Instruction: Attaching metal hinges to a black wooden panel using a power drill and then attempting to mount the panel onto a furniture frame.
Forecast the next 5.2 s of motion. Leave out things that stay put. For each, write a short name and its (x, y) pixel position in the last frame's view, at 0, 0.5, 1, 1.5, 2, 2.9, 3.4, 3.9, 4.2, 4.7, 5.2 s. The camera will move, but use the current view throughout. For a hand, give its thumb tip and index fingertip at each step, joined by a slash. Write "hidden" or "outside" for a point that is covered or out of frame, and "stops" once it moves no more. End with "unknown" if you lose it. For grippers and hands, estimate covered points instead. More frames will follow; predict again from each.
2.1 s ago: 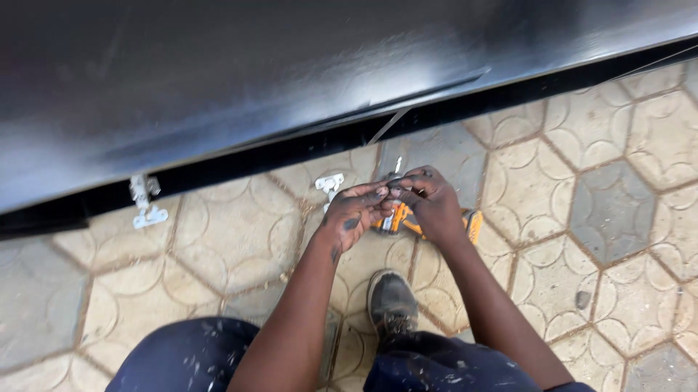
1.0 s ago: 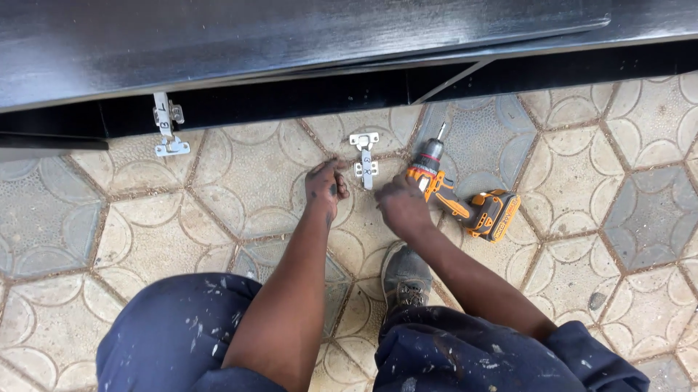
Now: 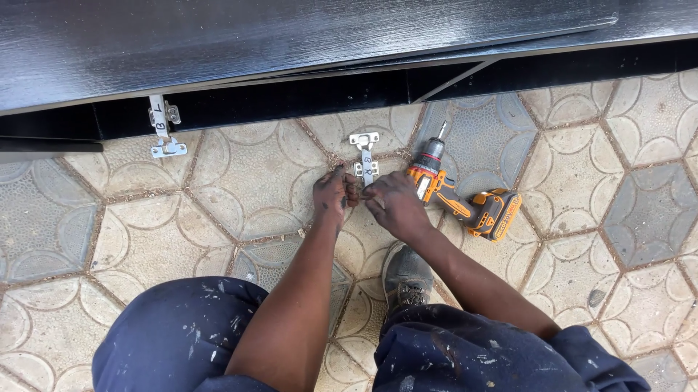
metal hinge marked BR: (366, 158) (366, 158) (368, 152) (383, 135) (377, 144) (370, 158) (364, 108) stops
left hand: (344, 166)/(355, 180) (368, 150)/(370, 182) (375, 170)/(363, 177) (382, 162)/(373, 156) (374, 165)/(369, 168) (355, 140)/(357, 146) (363, 136)/(365, 146) (358, 128)/(362, 138) (359, 119)/(364, 136) stops
right hand: (367, 203)/(366, 196) (366, 177)/(361, 178) (416, 161)/(419, 167) (386, 143)/(386, 139) (370, 162)/(371, 167) (383, 169)/(378, 156) (368, 122)/(369, 121) (369, 117)/(369, 119) stops

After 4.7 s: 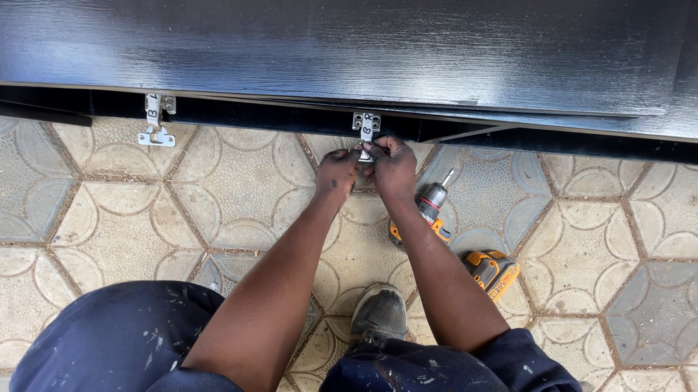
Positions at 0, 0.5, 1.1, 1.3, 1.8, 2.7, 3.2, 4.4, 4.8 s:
orange and black cordless drill: (448, 245) (448, 245) (448, 245) (448, 245) (448, 245) (448, 245) (448, 245) (405, 272) (406, 271)
left hand: (361, 145)/(363, 167) (361, 144)/(362, 165) (360, 144)/(362, 165) (360, 144)/(362, 165) (362, 145)/(363, 165) (365, 144)/(365, 166) (333, 156)/(349, 175) (368, 173)/(377, 171) (370, 174)/(380, 172)
right hand: (367, 144)/(367, 147) (366, 144)/(366, 146) (367, 144)/(368, 147) (367, 144)/(368, 146) (368, 144)/(368, 147) (369, 146)/(370, 146) (390, 161)/(403, 153) (405, 266)/(398, 269) (407, 267)/(398, 272)

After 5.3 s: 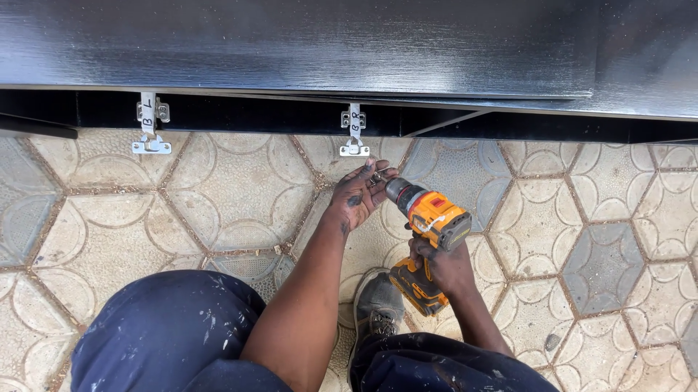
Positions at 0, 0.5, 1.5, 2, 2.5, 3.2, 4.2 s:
orange and black cordless drill: (430, 238) (431, 189) (420, 162) (419, 162) (417, 162) (421, 164) (418, 157)
left hand: (373, 162)/(385, 164) (352, 140)/(354, 166) (361, 135)/(359, 157) stops
right hand: (411, 243)/(406, 257) (420, 188)/(415, 200) (403, 150)/(401, 156) (403, 149)/(400, 156) (396, 143)/(396, 147) stops

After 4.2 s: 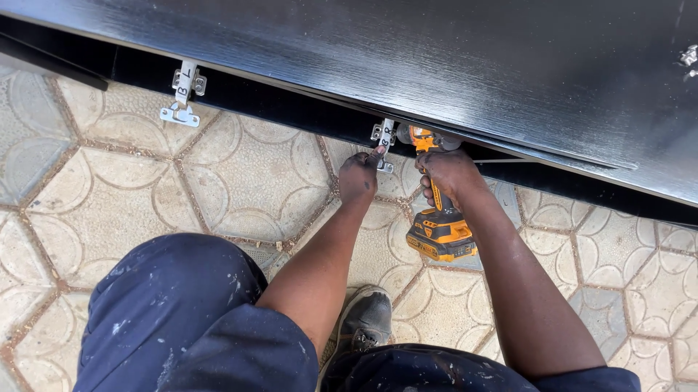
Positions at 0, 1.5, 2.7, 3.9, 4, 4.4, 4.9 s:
orange and black cordless drill: (435, 182) (430, 247) (427, 248) (424, 202) (422, 200) (424, 197) (433, 191)
handful of small screws: hidden (368, 168) (380, 179) hidden hidden hidden hidden
left hand: (385, 148)/(376, 169) (372, 166)/(372, 157) (381, 160)/(387, 161) (369, 160)/(371, 171) stops
right hand: (419, 163)/(416, 170) (418, 249)/(410, 249) (414, 247)/(406, 247) (412, 198)/(406, 207) (410, 193)/(404, 200) (410, 188)/(405, 194) (416, 176)/(415, 181)

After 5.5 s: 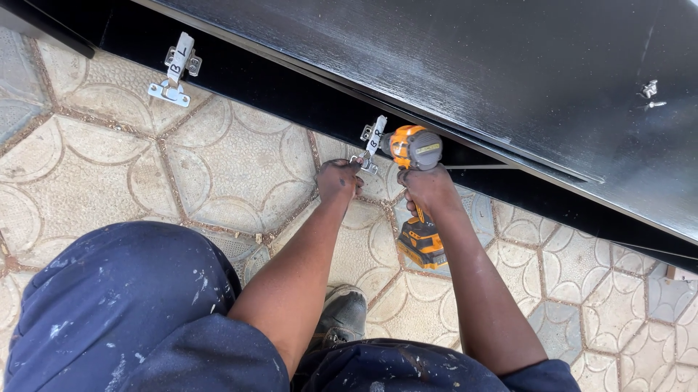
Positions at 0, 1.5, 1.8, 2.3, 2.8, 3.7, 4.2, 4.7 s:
orange and black cordless drill: (419, 188) (411, 231) (409, 231) (405, 218) (402, 186) (419, 173) (419, 170) (411, 174)
left hand: (363, 159)/(364, 171) (352, 147)/(357, 153) (361, 147)/(365, 152) (359, 149)/(366, 156) (352, 166)/(355, 157) (358, 165)/(361, 164) (357, 166)/(362, 166) (352, 175)/(359, 169)
right hand: (404, 176)/(403, 181) (398, 226)/(391, 225) (396, 226)/(389, 222) (394, 212)/(387, 212) (393, 176)/(388, 183) (400, 151)/(399, 161) (398, 150)/(398, 161) (394, 158)/(393, 162)

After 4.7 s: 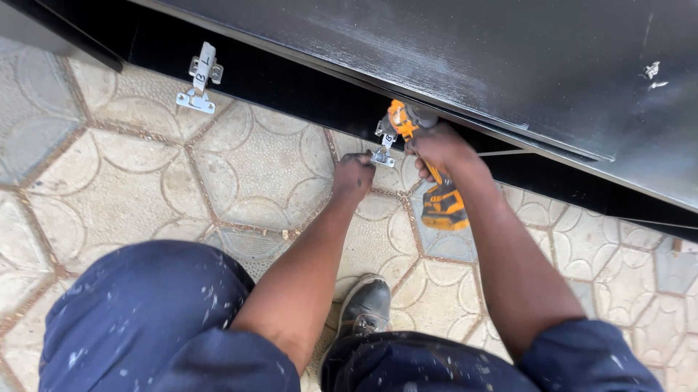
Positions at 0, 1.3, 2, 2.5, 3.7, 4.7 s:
orange and black cordless drill: (428, 163) outside outside outside outside outside
left hand: (367, 168)/(373, 162) outside outside outside outside outside
right hand: (410, 150)/(408, 154) outside outside outside outside outside

